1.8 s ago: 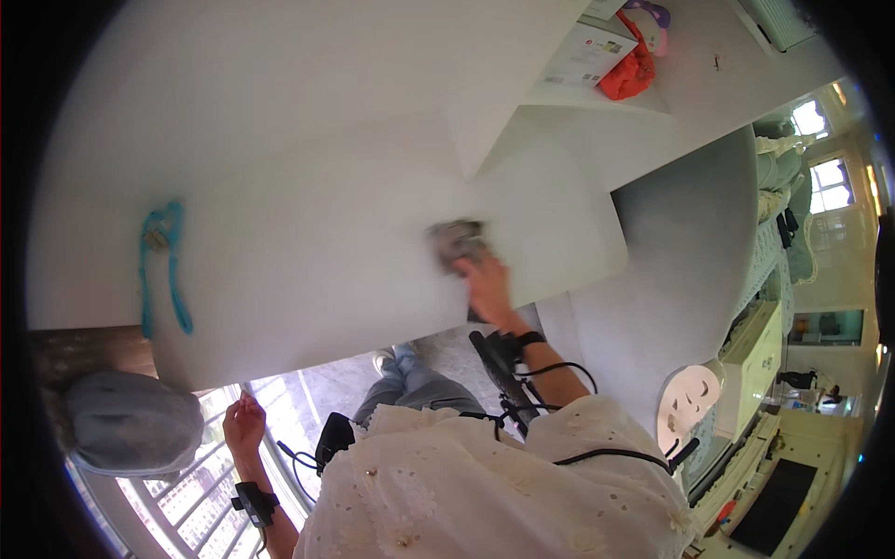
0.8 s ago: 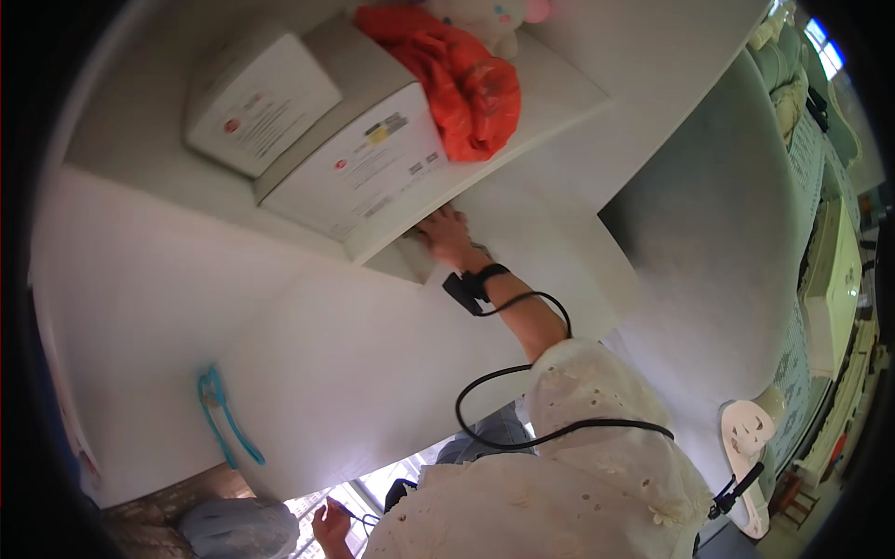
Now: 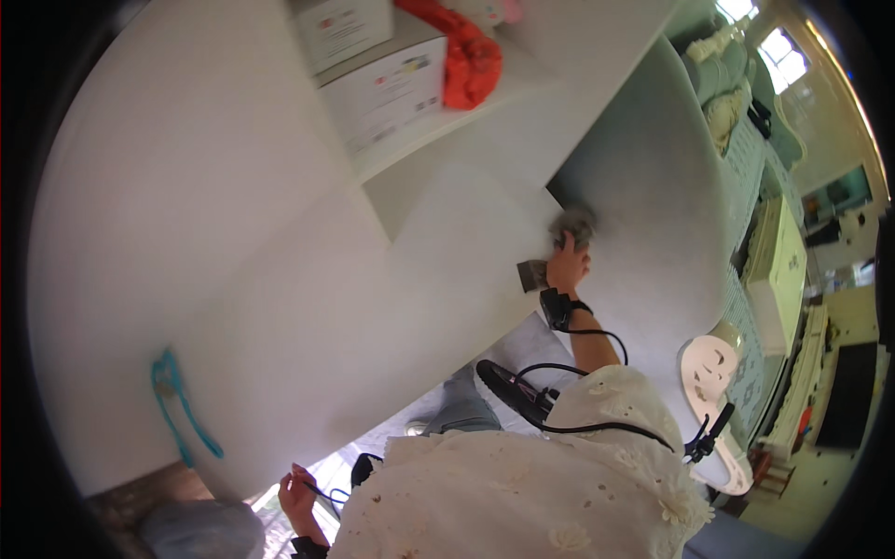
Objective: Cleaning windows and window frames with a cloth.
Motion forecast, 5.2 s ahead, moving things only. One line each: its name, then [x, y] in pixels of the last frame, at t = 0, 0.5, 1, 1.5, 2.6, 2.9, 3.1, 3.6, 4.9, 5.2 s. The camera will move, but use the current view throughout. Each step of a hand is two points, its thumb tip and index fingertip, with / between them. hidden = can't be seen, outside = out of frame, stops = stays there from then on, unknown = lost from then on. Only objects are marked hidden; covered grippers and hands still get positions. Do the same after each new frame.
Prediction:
gray cleaning cloth: [571, 231] [380, 352] [254, 438] [216, 463] [285, 445] [372, 373] [385, 358] [260, 452] outside hidden
left hand: [289, 475]/[292, 467] [318, 558]/[314, 552] outside outside outside outside outside outside outside outside
right hand: [549, 254]/[556, 235] [390, 381]/[377, 362] [288, 465]/[261, 449] [237, 473]/[225, 475] [316, 445]/[294, 453] [411, 384]/[383, 387] [424, 371]/[395, 370] [293, 451]/[270, 460] outside unknown

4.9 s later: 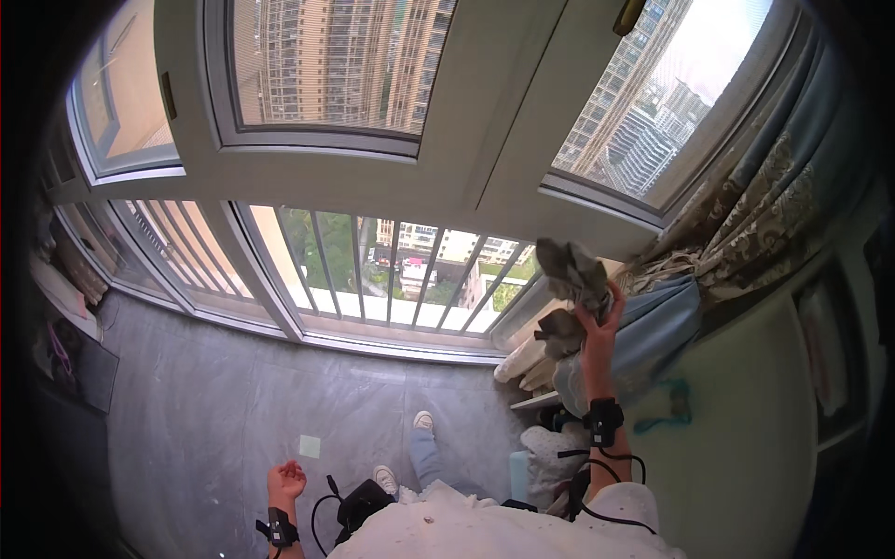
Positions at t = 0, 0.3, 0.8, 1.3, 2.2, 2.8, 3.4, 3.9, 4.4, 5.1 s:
gray cleaning cloth: [573, 279] [554, 189] [663, 234] [509, 237] [229, 167] [179, 190] [130, 193] [102, 197] [73, 244] [82, 180]
left hand: [285, 466]/[290, 461] [277, 426]/[282, 420] [271, 404]/[277, 398] [247, 383]/[252, 379] [203, 448]/[205, 444] [139, 407]/[142, 403] [129, 397]/[131, 393] [103, 398]/[105, 394] [67, 262]/[78, 258] [82, 194]/[82, 177]
right hand: [575, 310]/[604, 284] [536, 220]/[562, 200] [651, 240]/[669, 241] [492, 242]/[519, 231] [238, 187]/[229, 165] [181, 206]/[175, 191] [132, 204]/[127, 192] [104, 204]/[100, 192] [75, 240]/[75, 226] [88, 186]/[80, 179]

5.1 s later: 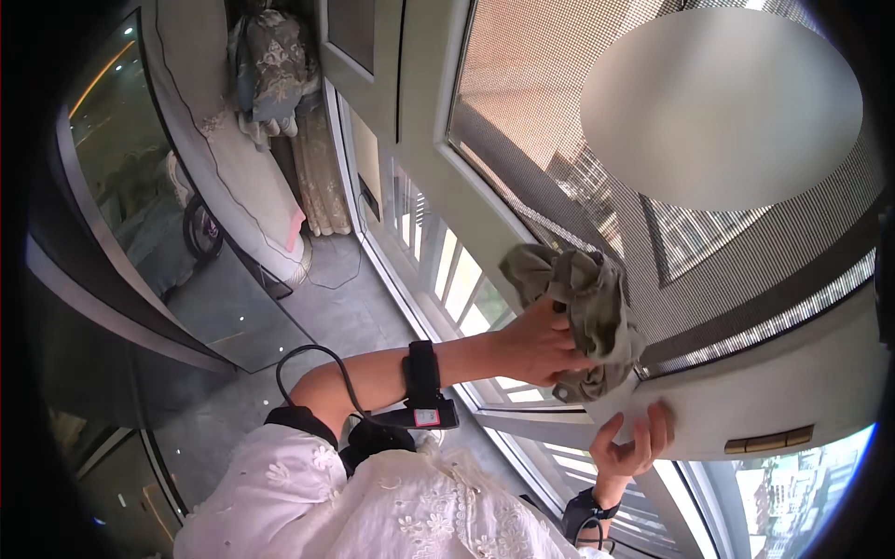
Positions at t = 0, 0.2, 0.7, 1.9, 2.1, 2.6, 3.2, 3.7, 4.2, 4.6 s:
gray cleaning cloth: [580, 310] [536, 273] [500, 245] [371, 99] [355, 87] [361, 92] [324, 64] [379, 144] [437, 242] [477, 458]
left hand: [563, 363]/[605, 334] [548, 299]/[575, 287] [501, 223]/[537, 247] [383, 132]/[381, 88] [367, 113]/[367, 75] [372, 118]/[373, 82] [333, 73]/[331, 50] [392, 167]/[373, 135] [435, 277]/[444, 233] [483, 431]/[500, 442]
right hand: [624, 419]/[641, 418] [630, 416]/[652, 418] [623, 388]/[660, 401] [592, 335]/[630, 335] [591, 343]/[628, 340] [583, 339]/[625, 345] [586, 318]/[616, 332] [566, 339]/[595, 341] [428, 496]/[444, 496] [330, 547]/[331, 545]

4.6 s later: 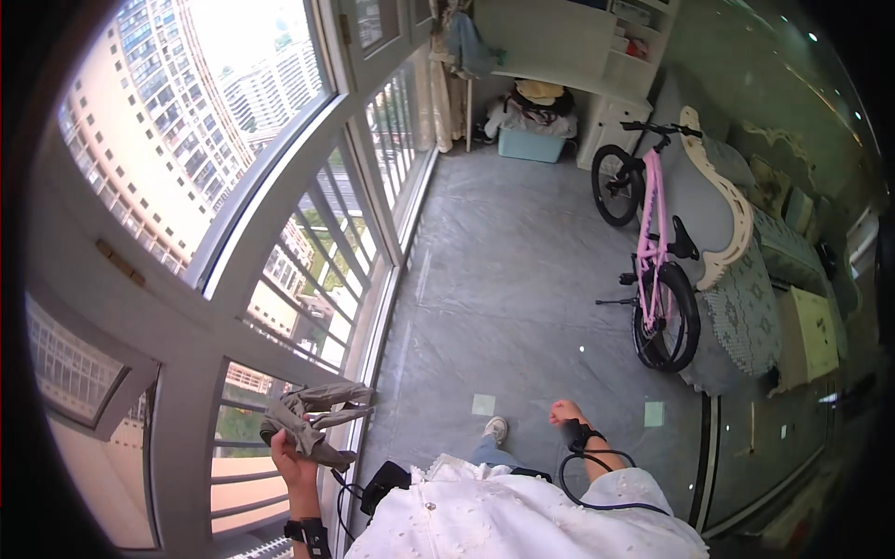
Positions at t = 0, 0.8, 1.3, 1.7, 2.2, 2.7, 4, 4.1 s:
gray cleaning cloth: [310, 416] [414, 283] [354, 239] [340, 199] [348, 214] [341, 251] [216, 257] [219, 266]
left hand: [282, 431]/[287, 409] [409, 262]/[420, 275] [320, 227]/[326, 241] [294, 203]/[319, 189] [303, 215]/[316, 207] [354, 259]/[332, 288] [329, 367]/[317, 364] [333, 375]/[321, 372]
right hand: [550, 410]/[549, 410] [428, 288]/[422, 276] [404, 208]/[403, 213] [397, 218]/[385, 221] [380, 197]/[367, 213] [337, 215]/[327, 237] [240, 284]/[218, 282] [238, 292]/[217, 295]

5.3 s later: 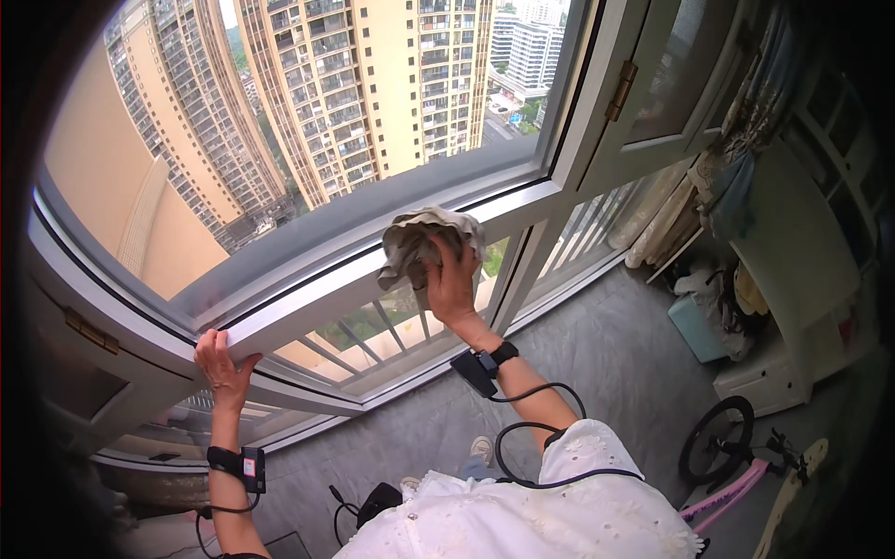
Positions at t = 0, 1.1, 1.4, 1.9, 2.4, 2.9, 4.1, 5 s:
gray cleaning cloth: [428, 243] [354, 296] [278, 319] [146, 362] [225, 404] [65, 326] [182, 407] [361, 268]
left hand: [254, 355]/[222, 330] [245, 469]/[220, 452] [270, 551]/[257, 547] outside outside outside outside outside/[311, 558]
right hand: [426, 263]/[432, 237] [365, 325]/[346, 323] [294, 348]/[268, 350] [161, 369]/[142, 377] [237, 406]/[224, 414] [87, 325]/[62, 332] [175, 380]/[158, 382] [365, 276]/[385, 260]

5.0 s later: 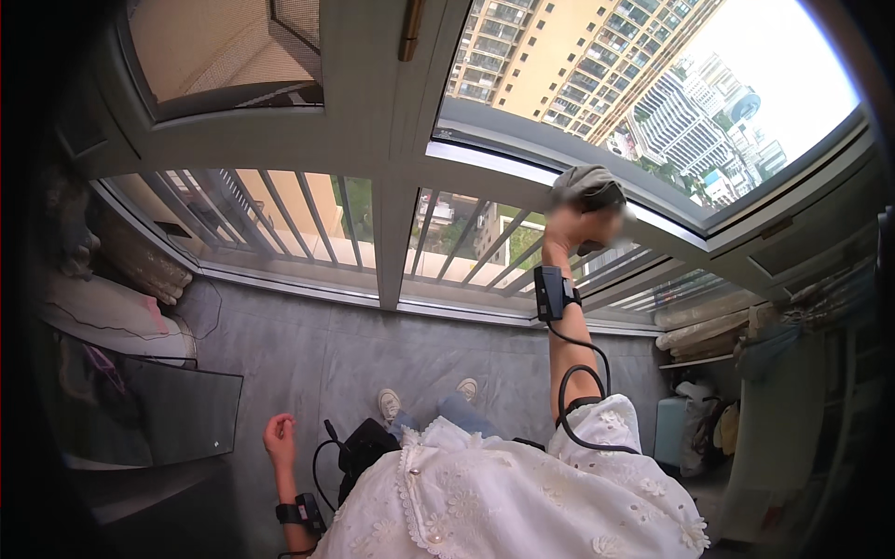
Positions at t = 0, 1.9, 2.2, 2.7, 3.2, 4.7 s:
gray cleaning cloth: [589, 196] [595, 295] [618, 289] [609, 309] [640, 285] [400, 268]
left hand: [288, 422]/[290, 418] [555, 222]/[568, 184] [555, 220]/[568, 187] [566, 219]/[575, 188] [562, 223]/[575, 189] [324, 483]/[314, 478]
right hand: [587, 203]/[612, 204] [614, 295]/[611, 290] [636, 288]/[629, 281] [619, 294]/[611, 296] [647, 284]/[648, 277] [409, 288]/[394, 286]

